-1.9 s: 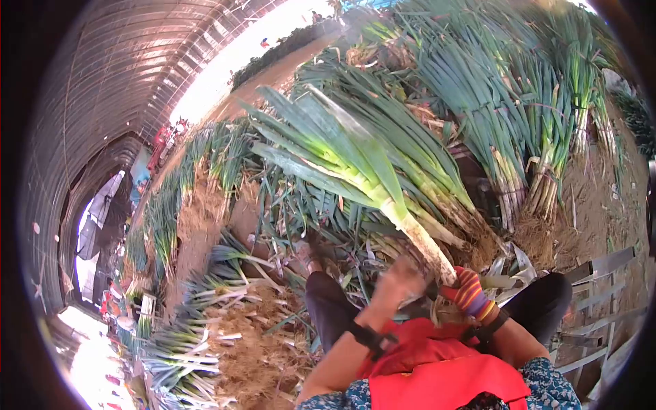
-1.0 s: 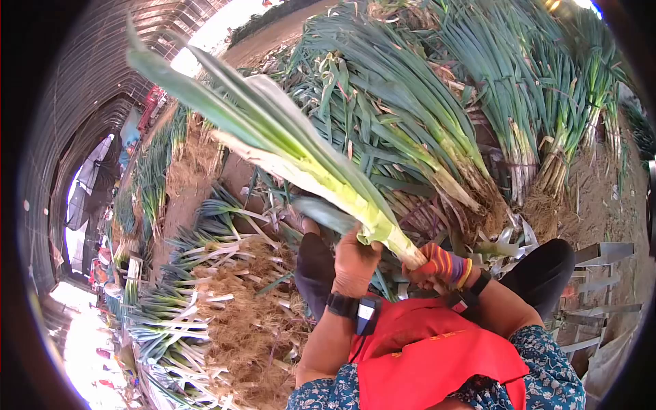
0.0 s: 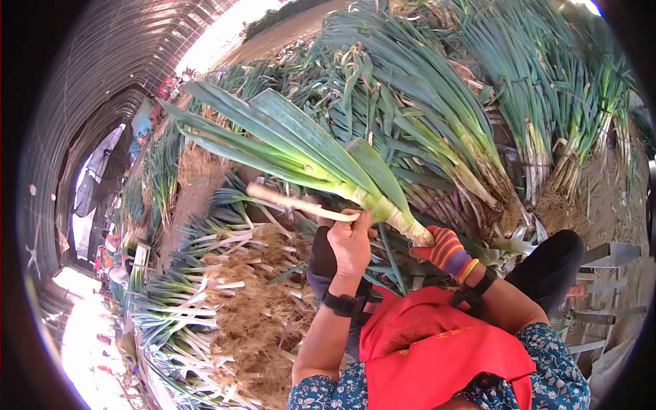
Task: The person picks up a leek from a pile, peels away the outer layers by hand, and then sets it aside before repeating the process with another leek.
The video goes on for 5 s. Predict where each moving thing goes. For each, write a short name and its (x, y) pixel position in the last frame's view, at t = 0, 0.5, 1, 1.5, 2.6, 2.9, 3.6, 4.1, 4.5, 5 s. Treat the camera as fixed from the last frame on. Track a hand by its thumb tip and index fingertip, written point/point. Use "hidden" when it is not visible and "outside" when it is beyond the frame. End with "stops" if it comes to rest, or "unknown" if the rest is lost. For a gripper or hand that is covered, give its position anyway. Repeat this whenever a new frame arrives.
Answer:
thick leek: (364, 197) (375, 192) (346, 234) (301, 253) (358, 253) (320, 262) (335, 248) (324, 252) (310, 248) (290, 255)
left hand: (368, 213)/(370, 216) (359, 223)/(356, 213) (353, 233)/(340, 214) (288, 248)/(271, 235) (355, 256)/(337, 238) (309, 266)/(292, 250) (322, 244)/(311, 233) (303, 251)/(292, 242) (283, 253)/(286, 240) (349, 255)/(351, 247)
right hand: (411, 252)/(417, 239) (430, 248)/(430, 229) (375, 231)/(378, 192) (490, 212)/(490, 201) (424, 220)/(428, 216) (494, 228)/(496, 228) (390, 279)/(381, 274) (462, 281)/(461, 272) (423, 252)/(417, 222) (380, 260)/(378, 244)

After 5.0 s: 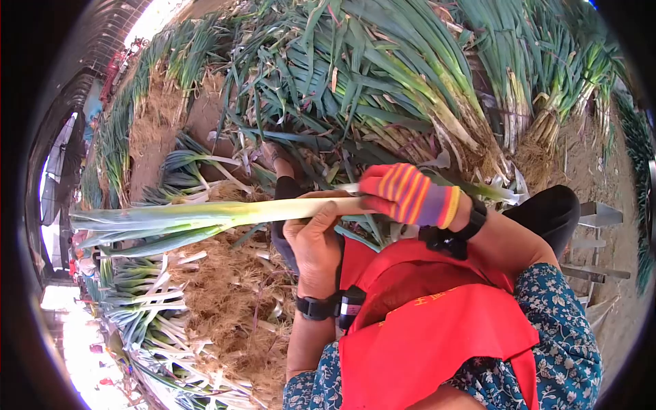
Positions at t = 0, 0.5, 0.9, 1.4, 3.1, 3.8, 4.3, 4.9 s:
thick leek: (251, 213) (229, 221) (212, 228) (252, 250) (224, 245) (227, 246) (218, 251) (219, 249)
left hand: (330, 205)/(331, 194) (266, 202)/(265, 194) (282, 197)/(273, 190) (309, 207)/(316, 212) (217, 230)/(231, 234) (230, 214)/(250, 221) (250, 229)/(262, 229) (290, 218)/(294, 215)
right hand: (368, 209)/(364, 188) (461, 177)/(456, 151) (406, 195)/(401, 179) (437, 165)/(435, 159) (476, 183)/(478, 183) (402, 185)/(392, 162) (398, 194)/(396, 185) (433, 178)/(436, 154)

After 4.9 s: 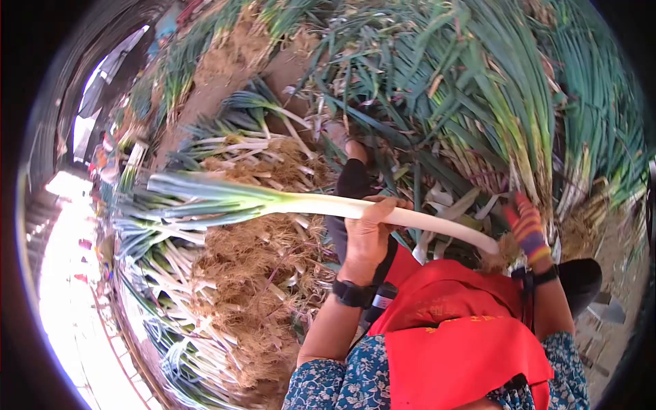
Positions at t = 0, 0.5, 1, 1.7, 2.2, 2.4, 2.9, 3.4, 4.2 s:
thick leek: (297, 203) (247, 176) (140, 208) hidden hidden hidden hidden hidden hidden
leek with blue-green leaves: hidden hidden hidden (502, 134) (475, 139) (462, 142) (422, 158) (408, 178) (407, 194)
left hand: (389, 201)/(391, 200) (357, 200)/(331, 192) (147, 209)/(148, 205) (476, 184)/(475, 184) (480, 142)/(483, 138) (475, 150)/(467, 139) (460, 184)/(459, 179) (411, 169)/(410, 159) (392, 168)/(399, 165)
right hand: (502, 216)/(512, 196) (427, 261)/(425, 256) (422, 220)/(424, 212) (514, 197)/(521, 192) (481, 249)/(486, 232) (477, 247)/(484, 229) (476, 250)/(483, 229) (453, 245)/(454, 230) (463, 237)/(467, 221)

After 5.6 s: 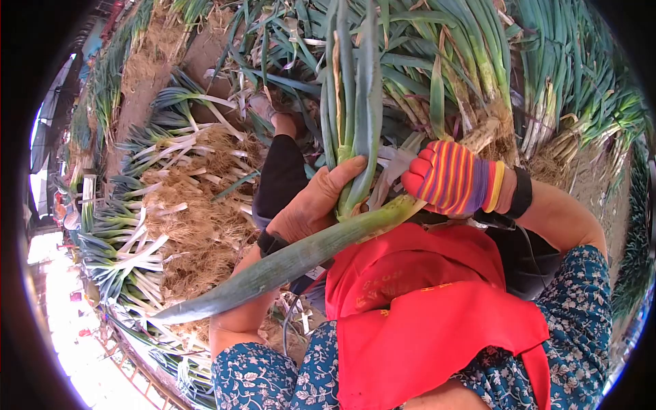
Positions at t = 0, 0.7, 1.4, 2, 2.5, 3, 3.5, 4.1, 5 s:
leek with blue-green leaves: (351, 200) (352, 127) (374, 162) (357, 154) (348, 206) (307, 238) outside hidden hidden
leek with dirty brown stalk: hidden hidden hidden hidden hidden hidden hidden (460, 86) (410, 118)
left hand: (361, 155)/(375, 174) (321, 118)/(329, 104) (379, 182)/(367, 152) (350, 115)/(360, 115) (345, 151)/(377, 152) (299, 185)/(328, 162) outside (405, 157)/(404, 161) (410, 103)/(405, 93)
right hand: (420, 197)/(419, 182) (429, 181)/(432, 155) (388, 221)/(382, 217) (411, 210)/(404, 171) (402, 265)/(384, 218) (355, 285)/(329, 259) (258, 12)/outside (487, 126)/(495, 119) (485, 234)/(495, 203)

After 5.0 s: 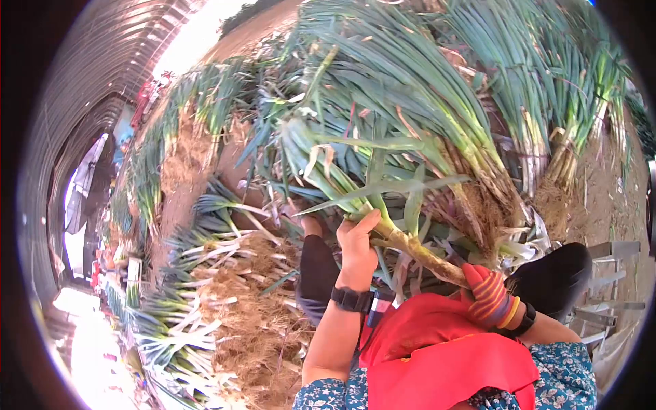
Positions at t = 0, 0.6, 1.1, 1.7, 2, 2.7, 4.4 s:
leek with dirty brown stalk: (379, 223) (323, 259) (324, 283) (322, 271) (352, 277) hidden hidden
left hand: (377, 213)/(374, 205) (313, 249)/(320, 244) (324, 264)/(325, 264) (323, 255)/(333, 254) (348, 289)/(355, 287) (332, 229)/(344, 236) (379, 274)/(380, 268)
right hand: (465, 292)/(465, 266) (386, 293)/(390, 273) (376, 314)/(361, 302) (365, 298)/(352, 271) (356, 321)/(343, 314) (384, 220)/(378, 211) (382, 288)/(383, 264)

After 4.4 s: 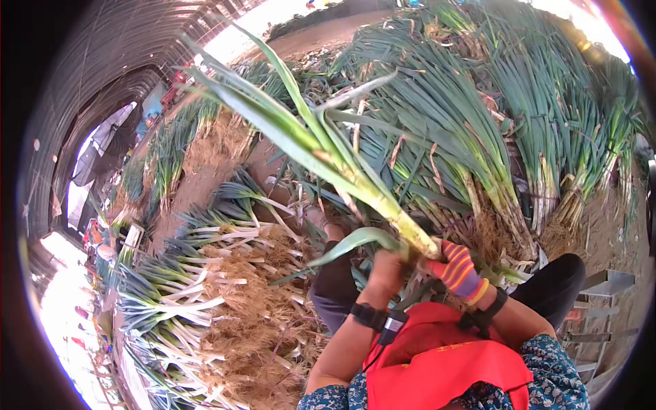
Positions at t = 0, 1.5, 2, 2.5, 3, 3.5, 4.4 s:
leek with bent leaf: (374, 195) (364, 240) (347, 246) (352, 244) (358, 231) (359, 231) (323, 245)
left hand: (414, 261)/(413, 258) (375, 243)/(368, 230) (336, 238)/(334, 232) (341, 243)/(342, 233) (372, 247)/(371, 231) (375, 246)/(379, 240) (343, 245)/(342, 243)
right hand: (421, 266)/(423, 247) (385, 247)/(384, 229) (480, 272)/(477, 252) (425, 269)/(424, 245) (416, 279)/(419, 266) (420, 278)/(417, 267) (413, 271)/(409, 271)

